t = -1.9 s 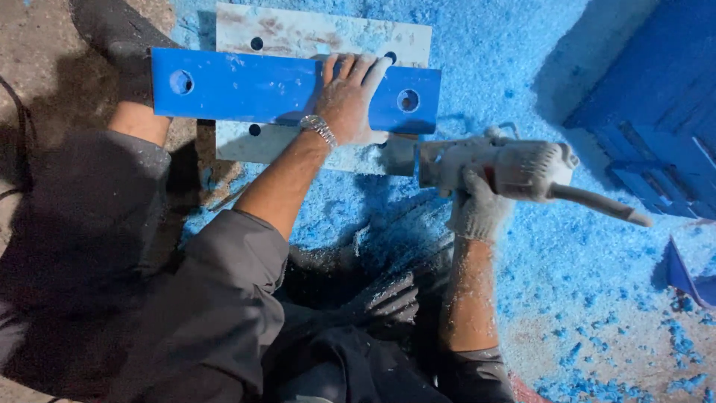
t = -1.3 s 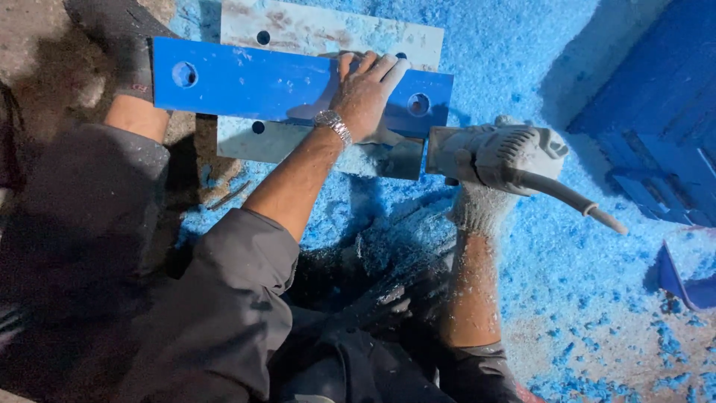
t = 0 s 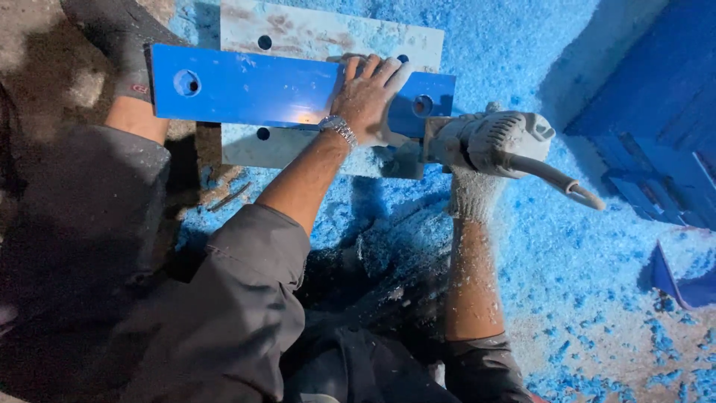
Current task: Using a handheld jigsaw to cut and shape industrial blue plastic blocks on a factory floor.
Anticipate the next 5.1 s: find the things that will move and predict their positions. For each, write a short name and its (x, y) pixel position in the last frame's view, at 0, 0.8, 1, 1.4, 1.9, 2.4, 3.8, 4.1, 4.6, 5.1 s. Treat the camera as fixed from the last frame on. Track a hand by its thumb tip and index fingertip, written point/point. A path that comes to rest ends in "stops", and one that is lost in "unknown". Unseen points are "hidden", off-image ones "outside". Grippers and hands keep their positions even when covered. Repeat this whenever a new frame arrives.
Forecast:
grey corded handheld power cutter: (487, 142) (490, 142) (490, 142) (492, 140) (492, 138) (495, 134) (501, 118) (503, 110) (506, 99) (509, 88)
left hand: (388, 147)/(409, 61) (394, 151)/(410, 61) (400, 154)/(409, 63) (391, 150)/(409, 63) (392, 146)/(409, 61) (393, 150)/(409, 61) (397, 138)/(383, 106) (401, 146)/(408, 64) (400, 142)/(379, 109) (401, 140)/(401, 71)
right hand: (452, 145)/(485, 125) (455, 148)/(477, 138) (455, 150)/(476, 140) (454, 144)/(477, 133) (455, 142)/(484, 127) (456, 138)/(472, 135) (463, 118)/(486, 107) (464, 110)/(492, 92) (465, 101)/(492, 84) (466, 91)/(488, 74)

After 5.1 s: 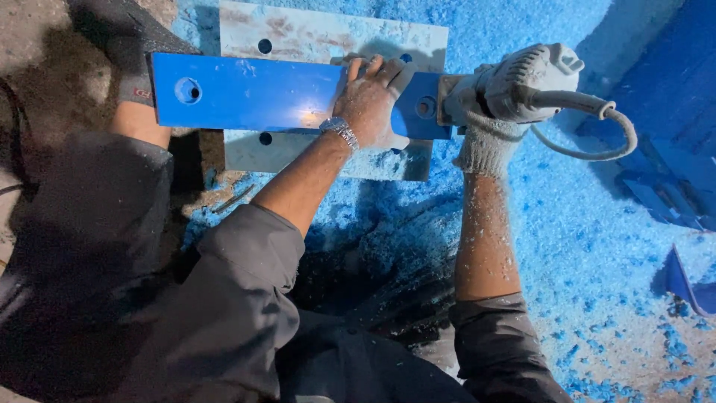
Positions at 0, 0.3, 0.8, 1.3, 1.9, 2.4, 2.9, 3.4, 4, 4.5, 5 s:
grey corded handheld power cutter: (508, 91) (510, 86) (513, 70) (514, 61) (518, 47) (510, 128) (501, 124) (504, 79) (512, 50) (537, 174) (509, 186)
left hand: (401, 144)/(400, 75) (396, 131)/(407, 67) (396, 131)/(405, 71) (391, 131)/(405, 71) (389, 125)/(408, 75) (396, 154)/(412, 79) (399, 151)/(401, 77) (403, 145)/(403, 70) (403, 146)/(407, 74) (402, 149)/(404, 77) (377, 182)/(371, 199)
right hand: (465, 94)/(487, 77) (468, 87)/(490, 71) (470, 77)/(484, 64) (470, 69)/(487, 55) (473, 54)/(488, 51) (493, 88)/(509, 78) (469, 116)/(489, 105) (464, 84)/(484, 66) (471, 50)/(478, 51) (545, 177)/(529, 175) (532, 187)/(527, 184)

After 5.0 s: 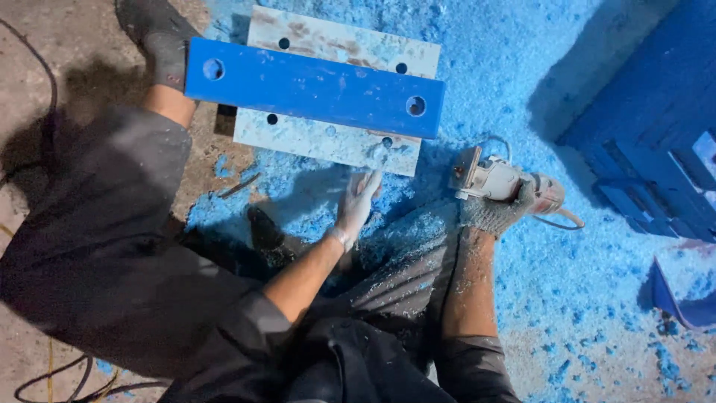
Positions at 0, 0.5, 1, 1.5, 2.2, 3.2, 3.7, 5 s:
grey corded handheld power cutter: (507, 184) (517, 182) (518, 188) (508, 182) (508, 178) (449, 202) stops
blue plastic plank with two holes: (314, 87) (330, 77) (356, 81) (359, 88) (361, 67) (372, 83) (373, 85) (375, 90)
white support block with four holes: (335, 93) (347, 92) (360, 105) (362, 111) (363, 102) stops
left hand: (378, 177)/(373, 194) (366, 166)/(366, 175) (324, 157)/(324, 162) (326, 158)/(305, 142) (374, 160)/(352, 120) (378, 170)/(360, 124) (380, 170)/(362, 123) (381, 174)/(363, 129)
right hand: (528, 184)/(524, 182) (531, 180)/(526, 172) (539, 188)/(532, 189) (533, 179)/(526, 171) (532, 170)/(507, 159) (429, 202)/(441, 193) (436, 196)/(441, 195) (486, 252)/(492, 253)

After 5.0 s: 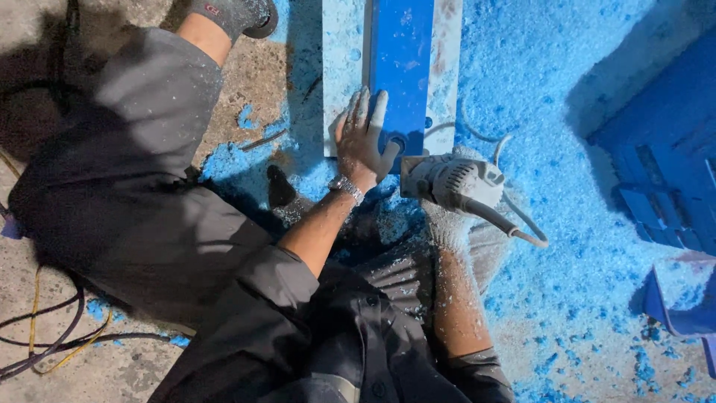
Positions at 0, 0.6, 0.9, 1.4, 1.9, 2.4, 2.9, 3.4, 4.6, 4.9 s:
grey corded handheld power cutter: (451, 182) (452, 182) (453, 181) (452, 180) (453, 175) (455, 170) (457, 162) (457, 155) (462, 138) (464, 133)
right hand: (480, 234)/(486, 236) (443, 176)/(449, 178) (441, 175)/(447, 176) (438, 177)/(445, 174) (441, 174)/(439, 168) (428, 170)/(444, 165) (425, 167)/(438, 160) (427, 160)/(439, 156) (428, 141)/(447, 131) (430, 135)/(449, 119)

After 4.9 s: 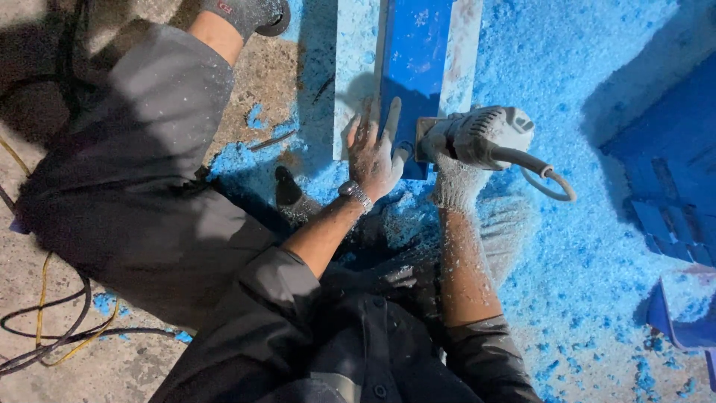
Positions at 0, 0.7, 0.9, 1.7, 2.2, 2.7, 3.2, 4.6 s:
grey corded handheld power cutter: (473, 138) (477, 125) (477, 122) (482, 104) (486, 92) (487, 81) (488, 94) (481, 99)
blue plastic plank with two holes: (416, 55) (416, 55) (416, 56) (416, 55) (416, 57) (415, 58) (413, 62) (411, 68)
left hand: (399, 152)/(393, 100) (400, 148)/(394, 99) (402, 149)/(394, 99) (404, 150)/(395, 103) (406, 152)/(395, 105) (406, 152)/(395, 104) (401, 152)/(393, 104) (401, 162)/(392, 117)
right hand: (438, 139)/(458, 124) (441, 128)/(468, 109) (441, 124)/(468, 106) (445, 108)/(472, 95) (449, 95)/(471, 84) (448, 83)/(473, 68) (454, 98)/(466, 89) (444, 104)/(461, 93)

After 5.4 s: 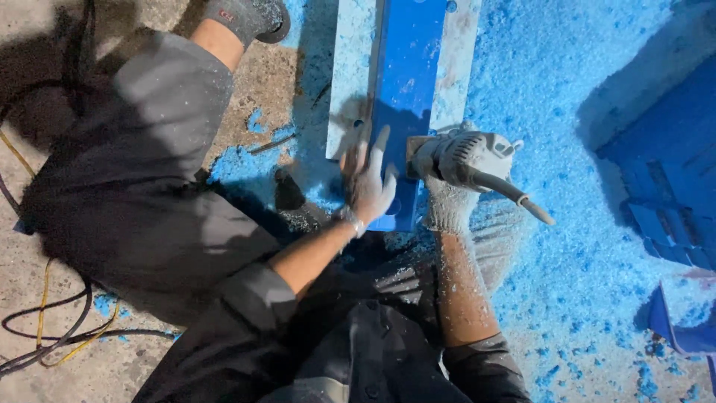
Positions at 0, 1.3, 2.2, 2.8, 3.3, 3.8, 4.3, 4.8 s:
grey corded handheld power cutter: (461, 158) (465, 152) (470, 140) (473, 131) (473, 123) (475, 114) (478, 105) (481, 95)
left hand: (392, 167)/(385, 127) (404, 107)/(399, 73) (402, 110)/(399, 74) (401, 111)/(400, 73) (401, 110)/(397, 75) (402, 110)/(397, 75) (398, 119)/(396, 93) (402, 110)/(396, 75)
right hand: (430, 162)/(444, 160) (429, 152)/(448, 146) (433, 143)/(452, 135) (435, 132)/(455, 121) (435, 123)/(466, 105) (437, 114)/(463, 98) (437, 105)/(463, 93) (442, 99)/(468, 84)

